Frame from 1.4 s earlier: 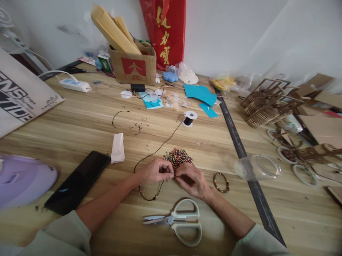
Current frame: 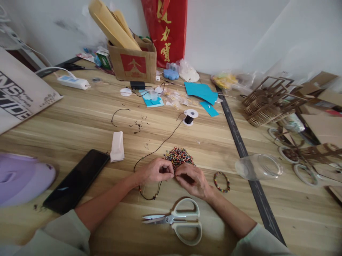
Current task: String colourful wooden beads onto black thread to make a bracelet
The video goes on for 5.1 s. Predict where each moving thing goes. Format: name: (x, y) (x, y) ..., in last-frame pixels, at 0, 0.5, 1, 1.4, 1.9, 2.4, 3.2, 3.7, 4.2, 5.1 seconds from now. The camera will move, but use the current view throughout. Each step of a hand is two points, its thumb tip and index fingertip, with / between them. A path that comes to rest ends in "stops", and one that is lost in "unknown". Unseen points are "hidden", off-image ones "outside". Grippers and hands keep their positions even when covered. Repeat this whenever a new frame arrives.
black thread with strung beads: (157, 196) (157, 195) (158, 195) (158, 196) (158, 196) (158, 195) (158, 194) (157, 193) (156, 193) (153, 189)
small dark wooden bead: (175, 176) (175, 176) (174, 176) (174, 177) (175, 177) (174, 178) (164, 188) (162, 185) (159, 185) hidden
left hand: (173, 177)/(171, 178) (173, 177)/(171, 178) (172, 179)/(172, 178) (173, 178)/(172, 178) (174, 179)/(172, 178) (174, 180)/(172, 178) (174, 180)/(173, 180) (174, 181)/(172, 180) (171, 179)/(168, 177) (171, 172)/(166, 172)
right hand: (177, 178)/(175, 178) (177, 178)/(174, 178) (177, 178)/(175, 178) (177, 178)/(175, 179) (176, 179)/(176, 180) (177, 179)/(175, 179) (179, 179)/(177, 179) (178, 180)/(175, 179) (186, 168)/(182, 167) (177, 171)/(176, 170)

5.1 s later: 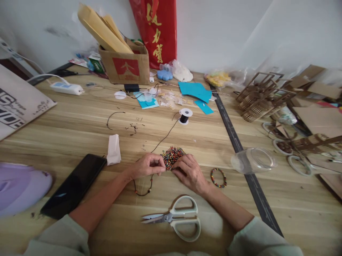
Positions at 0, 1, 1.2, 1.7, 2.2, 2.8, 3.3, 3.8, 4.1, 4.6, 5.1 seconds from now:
right hand: (173, 170)/(173, 169) (175, 169)/(174, 169) (175, 169)/(174, 170) (176, 172)/(173, 171) (173, 178)/(168, 177) (174, 172)/(169, 171) (174, 172)/(170, 173) (177, 168)/(177, 169) (177, 172)/(174, 174) (175, 173)/(173, 173) (174, 173)/(172, 174)

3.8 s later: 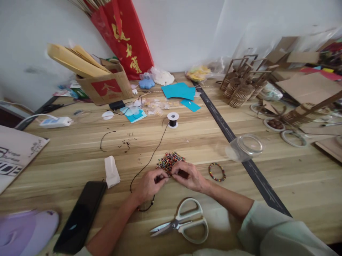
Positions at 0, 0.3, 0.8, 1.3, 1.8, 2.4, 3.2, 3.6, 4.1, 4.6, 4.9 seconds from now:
small reddish wooden bead: (171, 176) (169, 178) (168, 179) (168, 180) (168, 180) (168, 179) (167, 179) stops
right hand: (173, 176)/(173, 176) (172, 180)/(171, 182) (171, 181)/(170, 182) (170, 181)/(170, 182) stops

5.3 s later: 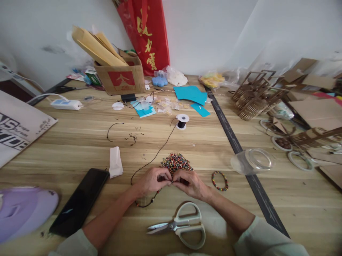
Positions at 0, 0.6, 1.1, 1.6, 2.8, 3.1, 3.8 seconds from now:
small reddish wooden bead: (171, 183) (162, 190) (159, 193) hidden hidden hidden hidden
left hand: (170, 184)/(170, 183) (166, 178)/(171, 181) (170, 186)/(170, 186) (170, 183)/(169, 186) (169, 178)/(167, 179) stops
right hand: (173, 185)/(173, 185) (176, 186)/(174, 187) (175, 186)/(173, 187) (183, 171)/(181, 173) (181, 175)/(179, 177) (182, 172)/(181, 174) (186, 166)/(186, 171)

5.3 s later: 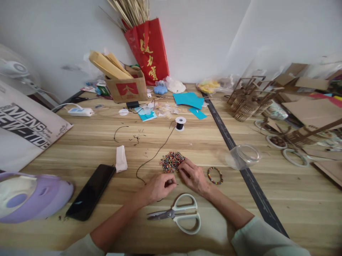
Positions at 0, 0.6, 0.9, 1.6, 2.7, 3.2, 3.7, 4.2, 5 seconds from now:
black thread with strung beads: (159, 201) (159, 196) (158, 194) (155, 190) (158, 195) stops
left hand: (175, 185)/(174, 189) (171, 178)/(171, 182) (171, 176)/(170, 179) (170, 168)/(167, 170) (171, 178)/(171, 180) stops
right hand: (181, 170)/(178, 172) (181, 170)/(178, 171) (179, 172)/(177, 173) (178, 172)/(177, 174) (176, 177)/(175, 177) stops

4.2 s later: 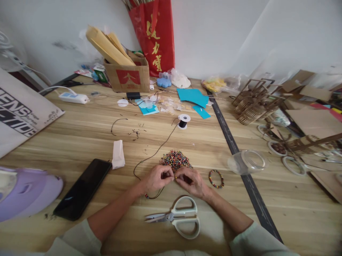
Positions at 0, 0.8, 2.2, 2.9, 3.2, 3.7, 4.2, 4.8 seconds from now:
small yellowish wooden bead: (175, 178) (175, 178) (175, 180) (175, 180) (175, 180) (175, 180) (167, 187) (166, 188)

